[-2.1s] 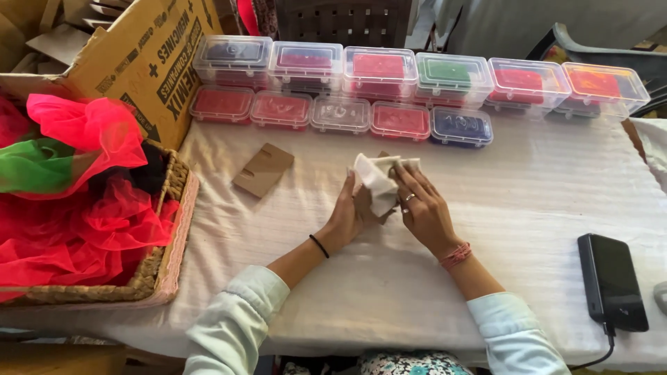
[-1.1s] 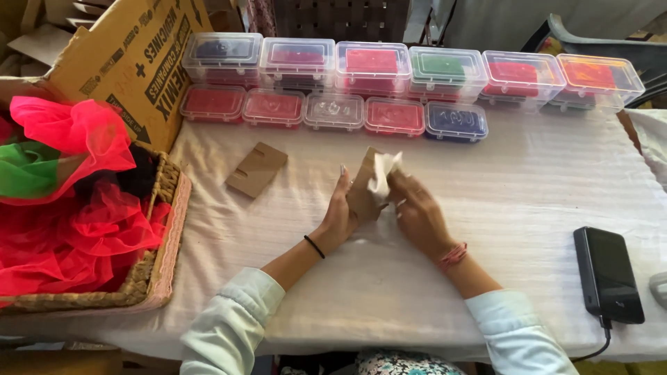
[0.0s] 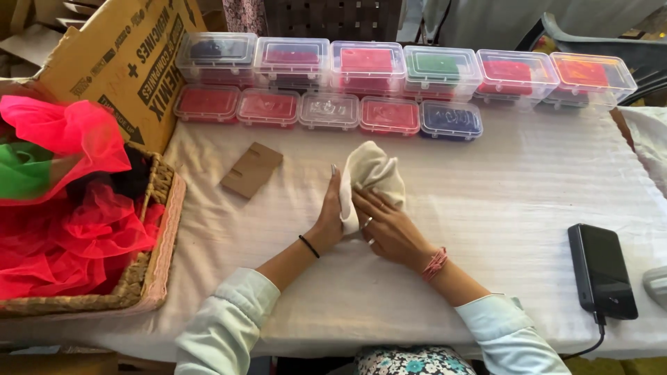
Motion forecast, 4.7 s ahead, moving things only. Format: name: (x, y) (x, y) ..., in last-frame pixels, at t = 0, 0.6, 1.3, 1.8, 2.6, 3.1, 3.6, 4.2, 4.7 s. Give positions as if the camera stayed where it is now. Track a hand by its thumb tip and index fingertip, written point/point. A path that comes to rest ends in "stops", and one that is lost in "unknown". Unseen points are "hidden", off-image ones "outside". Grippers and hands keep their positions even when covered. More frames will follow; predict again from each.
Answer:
brown slotted wooden board: (368, 190) (370, 187) (366, 181) (366, 179) (373, 193) (368, 201) (367, 197) (378, 171) (378, 178)
white cloth: (370, 175) (417, 165) (383, 186) (414, 174) (394, 182) (388, 190) (379, 185) (371, 200) (361, 202)
left hand: (334, 169)/(366, 176) (358, 181)/(379, 182) (355, 180)/(366, 183) (352, 179)/(353, 165) (362, 191)/(376, 179) (367, 194)/(385, 199) (358, 186)/(382, 185) (347, 181)/(383, 187) (355, 191)/(381, 192)
right hand: (367, 225)/(357, 204) (422, 178)/(418, 166) (402, 205)/(385, 185) (425, 177)/(423, 160) (395, 206)/(392, 181) (394, 200)/(391, 182) (391, 207)/(378, 188) (381, 219)/(371, 203) (372, 225)/(363, 209)

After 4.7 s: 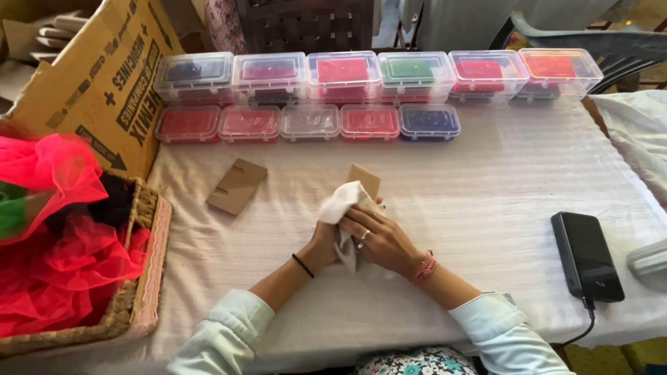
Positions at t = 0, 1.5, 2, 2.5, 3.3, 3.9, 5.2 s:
brown slotted wooden board: (363, 183) (368, 184) (365, 186) (365, 183) (356, 206) stops
white cloth: (346, 209) (345, 203) (336, 206) (337, 202) (371, 188) (357, 193) (370, 189)
right hand: (359, 231)/(348, 216) (361, 229)/(356, 209) (359, 234)/(346, 214) (359, 230)/(350, 205) (377, 213)/(376, 194) (368, 225)/(355, 209) (381, 208)/(375, 193)

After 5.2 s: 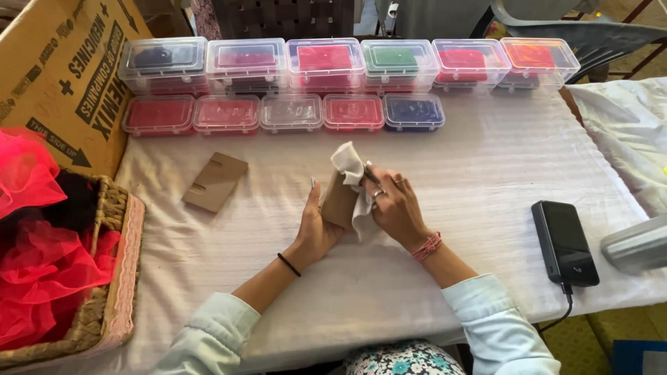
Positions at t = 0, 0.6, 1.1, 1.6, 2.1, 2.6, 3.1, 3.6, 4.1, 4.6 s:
brown slotted wooden board: (340, 198) (333, 207) (331, 200) (331, 198) (333, 185) (336, 180) (339, 174) (360, 216) (343, 183) (362, 196)
white cloth: (355, 181) (350, 188) (349, 187) (350, 183) (348, 187) (344, 192) (344, 187) (368, 187) (358, 194) (385, 179)
left hand: (315, 183)/(349, 186) (312, 184)/(348, 186) (314, 183)/(349, 184) (313, 183)/(349, 180) (313, 185)/(349, 186) (312, 183)/(349, 183) (312, 184)/(347, 184) (350, 200)/(365, 206) (338, 192)/(339, 181) (348, 202)/(339, 170)
right hand: (367, 201)/(361, 185) (355, 219)/(350, 200) (360, 214)/(352, 195) (350, 216)/(347, 196) (354, 224)/(343, 204) (354, 226)/(336, 206) (350, 226)/(333, 203) (381, 182)/(375, 164) (376, 198)/(365, 175) (382, 192)/(386, 164)

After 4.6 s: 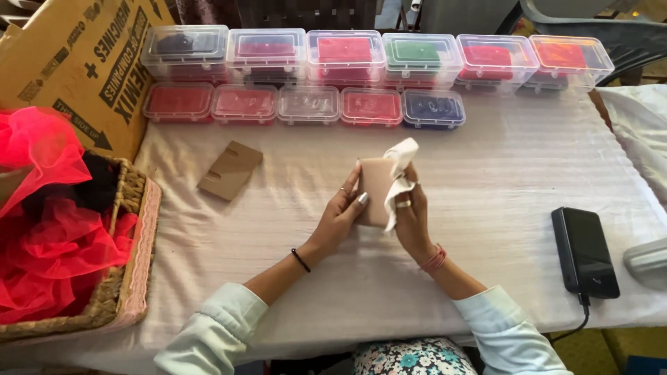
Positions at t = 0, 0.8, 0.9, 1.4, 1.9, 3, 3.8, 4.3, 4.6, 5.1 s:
brown slotted wooden board: (375, 192) (347, 181) (348, 192) (350, 188) (365, 199) (346, 205) (334, 172) (367, 218) (334, 173) (376, 227)
white cloth: (399, 176) (361, 180) (359, 179) (350, 186) (391, 156) (352, 186) (333, 185) (362, 167) (331, 194) (366, 188)
left hand: (360, 197)/(353, 165) (339, 187)/(352, 173) (341, 187)/(358, 178) (331, 188)/(350, 186) (350, 189)/(354, 209) (331, 182)/(357, 176) (318, 172)/(353, 167) (349, 199)/(365, 195) (328, 184)/(345, 176) (367, 208)/(376, 204)
right hand: (395, 189)/(401, 161) (363, 222)/(353, 189) (361, 217)/(355, 185) (358, 219)/(344, 190) (394, 185)/(386, 177) (364, 222)/(352, 194) (358, 223)/(341, 197) (375, 203)/(365, 167) (351, 229)/(334, 202) (377, 197)/(374, 176)

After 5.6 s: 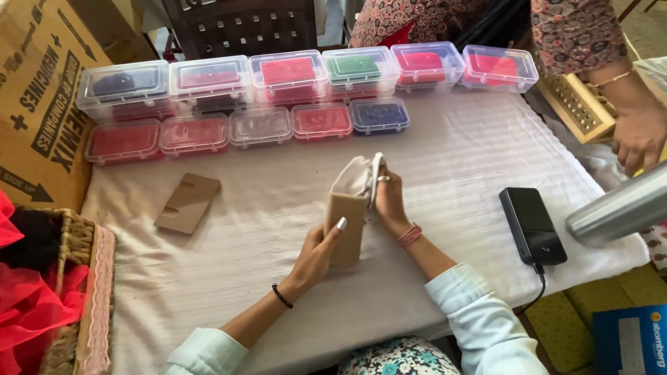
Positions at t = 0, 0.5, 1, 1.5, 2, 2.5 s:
brown slotted wooden board: (345, 229) (287, 189) (300, 197) (313, 204) (325, 211) (308, 207)
white cloth: (361, 178) (312, 202) (324, 183) (313, 189) (349, 186) (316, 200)
left hand: (342, 227)/(353, 226) (290, 197)/(272, 181) (317, 218)/(335, 213) (297, 214)/(314, 205) (318, 204)/(324, 211) (309, 215)/(302, 191)
right hand: (376, 169)/(364, 183) (323, 227)/(316, 203) (334, 207)/(327, 176) (315, 225)/(305, 189) (361, 179)/(347, 191) (324, 237)/(321, 202)

